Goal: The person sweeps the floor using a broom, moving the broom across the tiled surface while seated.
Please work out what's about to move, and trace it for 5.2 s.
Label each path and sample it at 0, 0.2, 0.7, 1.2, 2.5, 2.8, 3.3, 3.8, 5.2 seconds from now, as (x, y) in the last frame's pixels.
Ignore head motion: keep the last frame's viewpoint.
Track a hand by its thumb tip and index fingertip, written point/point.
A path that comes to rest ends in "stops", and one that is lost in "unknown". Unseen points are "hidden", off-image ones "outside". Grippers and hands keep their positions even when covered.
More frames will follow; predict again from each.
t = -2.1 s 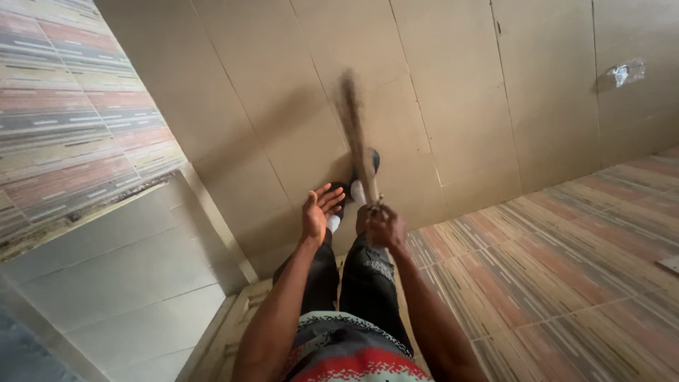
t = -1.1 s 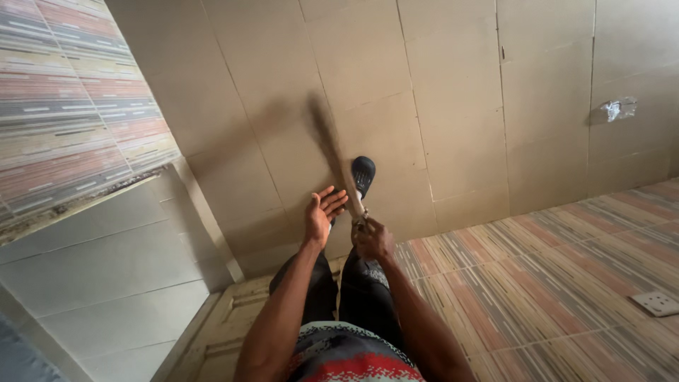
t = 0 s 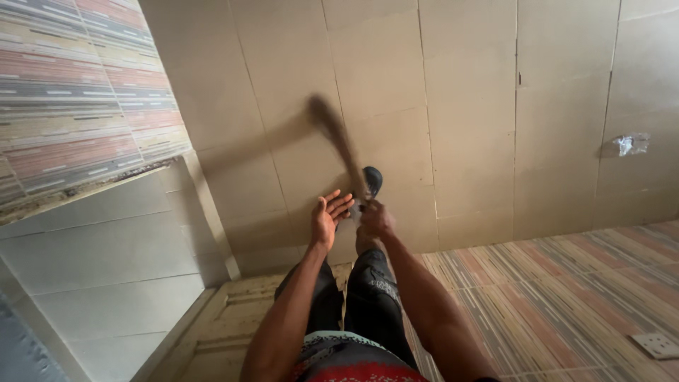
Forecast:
straw hand broom: (346, 151) (378, 145) (333, 158) (378, 141) (325, 113) (349, 104) (328, 89) (352, 94) (294, 79)
left hand: (319, 198)/(338, 191) (319, 196)/(338, 189) (330, 193)/(348, 187) (329, 192)/(347, 186) (300, 159)/(320, 157) (299, 155)/(319, 153) (293, 148)/(314, 146) (289, 142)/(311, 141) (270, 110)/(294, 110)
right hand: (358, 221)/(363, 200) (379, 213)/(388, 199) (353, 210)/(354, 199) (384, 213)/(391, 193) (340, 191)/(348, 169) (351, 180)/(357, 167) (332, 180)/(343, 158) (347, 168)/(354, 155) (313, 156)/(318, 141)

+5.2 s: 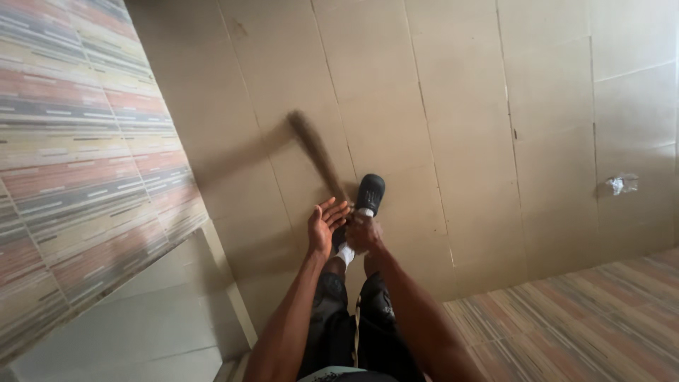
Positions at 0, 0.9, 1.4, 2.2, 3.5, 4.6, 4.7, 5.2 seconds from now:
straw hand broom: (324, 163) (345, 148) (369, 137) (384, 122) (350, 120) (365, 92) (377, 89) (326, 80)
left hand: (316, 206)/(333, 199) (331, 186)/(347, 182) (331, 182)/(347, 179) (330, 175)/(347, 172) (332, 170)/(347, 166) (321, 132)/(339, 135) (319, 125)/(337, 128) (310, 104)/(329, 111)
right hand: (347, 233)/(350, 217) (368, 202)/(360, 195) (382, 215)/(390, 203) (387, 195)/(395, 181) (370, 185)/(375, 171) (372, 162)/(378, 151) (377, 161)/(387, 148) (340, 152)/(347, 146)

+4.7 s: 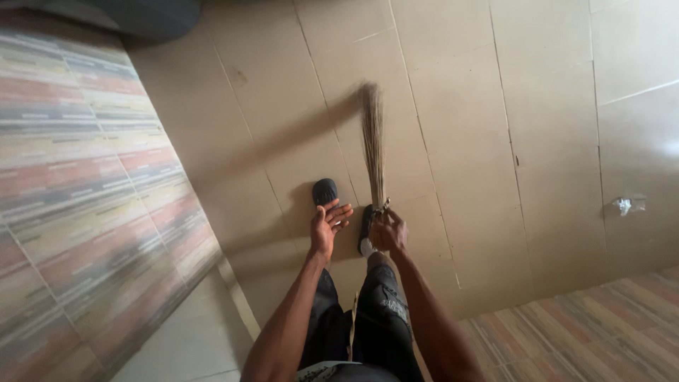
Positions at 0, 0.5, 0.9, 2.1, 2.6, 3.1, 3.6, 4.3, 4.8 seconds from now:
straw hand broom: (375, 151) (325, 146) (374, 142) (326, 137) (374, 132) (336, 126) (378, 115) (415, 117) (356, 101)
left hand: (318, 208)/(337, 201) (309, 189)/(328, 185) (308, 185)/(327, 184) (310, 174)/(330, 173) (304, 167)/(324, 168) (308, 152)/(328, 153) (321, 141)/(340, 145) (331, 129)/(349, 135) (340, 126)/(356, 132)
right hand: (376, 222)/(386, 206) (341, 216)/(347, 206) (361, 218)/(375, 205) (339, 209)/(348, 197) (359, 211)/(367, 197) (343, 197)/(344, 187) (365, 198)/(377, 184) (389, 182)/(398, 172) (358, 174)/(363, 162)

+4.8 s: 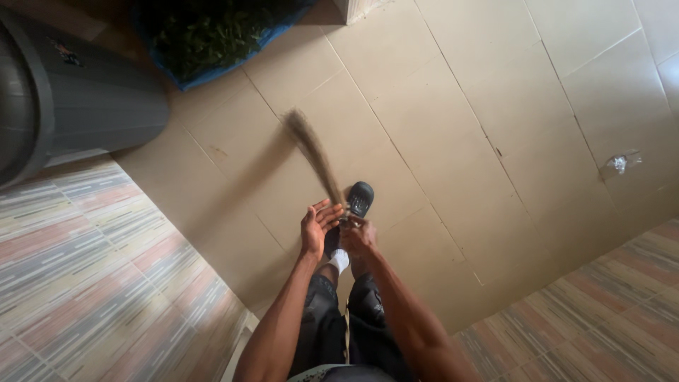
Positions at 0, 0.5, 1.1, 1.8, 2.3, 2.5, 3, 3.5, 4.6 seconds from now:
straw hand broom: (323, 164) (385, 150) (366, 149) (340, 158) (396, 131) (351, 125) (388, 119) (317, 106) (344, 81)
left hand: (309, 206)/(327, 200) (316, 200)/(334, 194) (320, 196)/(338, 191) (332, 181)/(348, 178) (337, 167)/(352, 165) (335, 160)/(352, 160) (327, 133)/(345, 140) (317, 116)/(335, 125) (306, 95)/(325, 108)
right hand: (342, 230)/(345, 215) (379, 224)/(391, 209) (374, 209)/(374, 202) (361, 219)/(362, 206) (387, 204)/(400, 189) (360, 202)/(368, 186) (376, 185)/(385, 177) (326, 178)/(337, 163) (336, 145)/(347, 138)

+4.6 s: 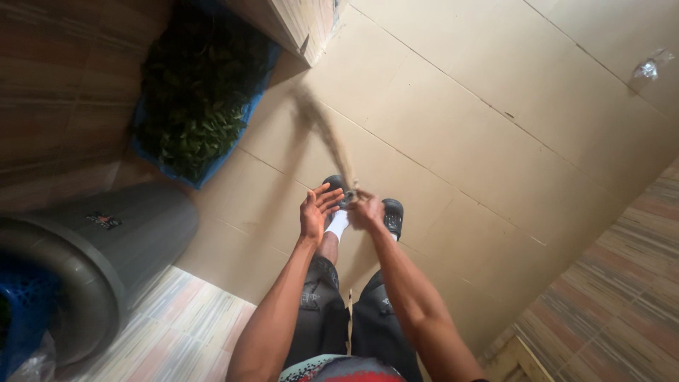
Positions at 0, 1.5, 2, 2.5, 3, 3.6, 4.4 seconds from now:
straw hand broom: (333, 143) (365, 113) (363, 104) (352, 90) (357, 108) (351, 149) (391, 134)
left hand: (308, 190)/(327, 185) (301, 171)/(321, 168) (304, 165)/(325, 163) (302, 164)/(321, 162) (308, 165)/(326, 163) (328, 172)/(345, 172) (348, 185)/(362, 184)
right hand: (351, 204)/(358, 190) (357, 174)/(369, 159) (360, 164)/(368, 152) (354, 151)/(362, 138) (370, 161)/(365, 162) (368, 216)/(374, 201) (387, 198)/(396, 185)

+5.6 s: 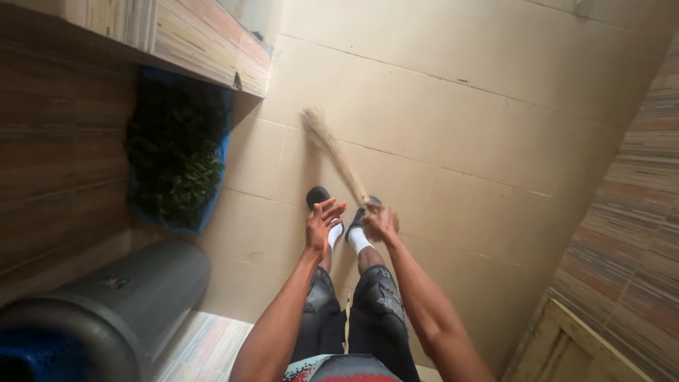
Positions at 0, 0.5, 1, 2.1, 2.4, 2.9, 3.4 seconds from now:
straw hand broom: (342, 161) (359, 153) (387, 170) (357, 181) (381, 186) (348, 196) (384, 168)
left hand: (315, 204)/(333, 199) (322, 206)/(339, 202) (330, 205)/(347, 200) (333, 205)/(348, 201) (333, 205)/(349, 200) (335, 206)/(352, 202) (329, 208)/(344, 203)
right hand: (363, 221)/(368, 203) (379, 221)/(384, 204) (405, 236)/(410, 221) (384, 245)/(386, 226) (398, 248)/(401, 233) (378, 259)/(381, 239) (393, 239)/(399, 220)

